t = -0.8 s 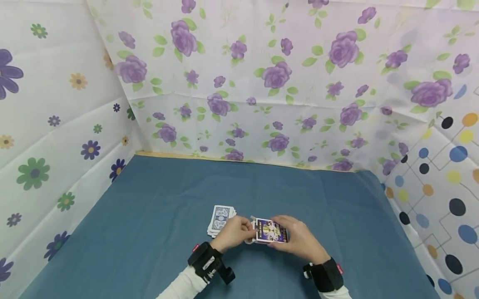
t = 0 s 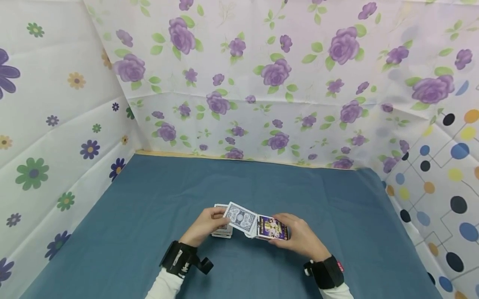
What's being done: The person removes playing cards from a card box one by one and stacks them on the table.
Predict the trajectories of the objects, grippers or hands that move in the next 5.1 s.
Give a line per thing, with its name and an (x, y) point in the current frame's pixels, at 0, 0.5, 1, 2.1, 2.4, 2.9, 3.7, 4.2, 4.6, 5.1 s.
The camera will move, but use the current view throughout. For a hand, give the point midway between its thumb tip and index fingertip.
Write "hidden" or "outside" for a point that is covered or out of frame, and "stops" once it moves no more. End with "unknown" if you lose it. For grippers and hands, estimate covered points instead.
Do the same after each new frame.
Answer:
blue-backed playing card: (240, 218) (222, 215) (218, 216) (223, 217) (225, 217) (225, 217) hidden hidden hidden hidden
blue-backed playing card: hidden hidden hidden hidden hidden hidden (238, 218) (220, 217) stops
left hand: (229, 214) (214, 204) (210, 204) (238, 213) (252, 226) (254, 230) (226, 210) (214, 202) (216, 205) (215, 206)

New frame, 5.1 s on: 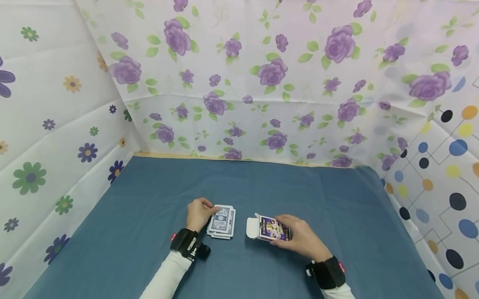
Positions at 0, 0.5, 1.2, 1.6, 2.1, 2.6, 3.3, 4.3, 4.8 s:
purple playing card box: (274, 229) (273, 228) (270, 230) (270, 229) (275, 227) (274, 227) (274, 230) (272, 232) (267, 237)
blue-backed playing card: hidden hidden hidden hidden (248, 224) (233, 220) (217, 217) stops
left hand: (214, 207) (214, 205) (250, 231) (250, 233) (236, 225) (222, 213) (212, 203) (211, 207) (236, 211)

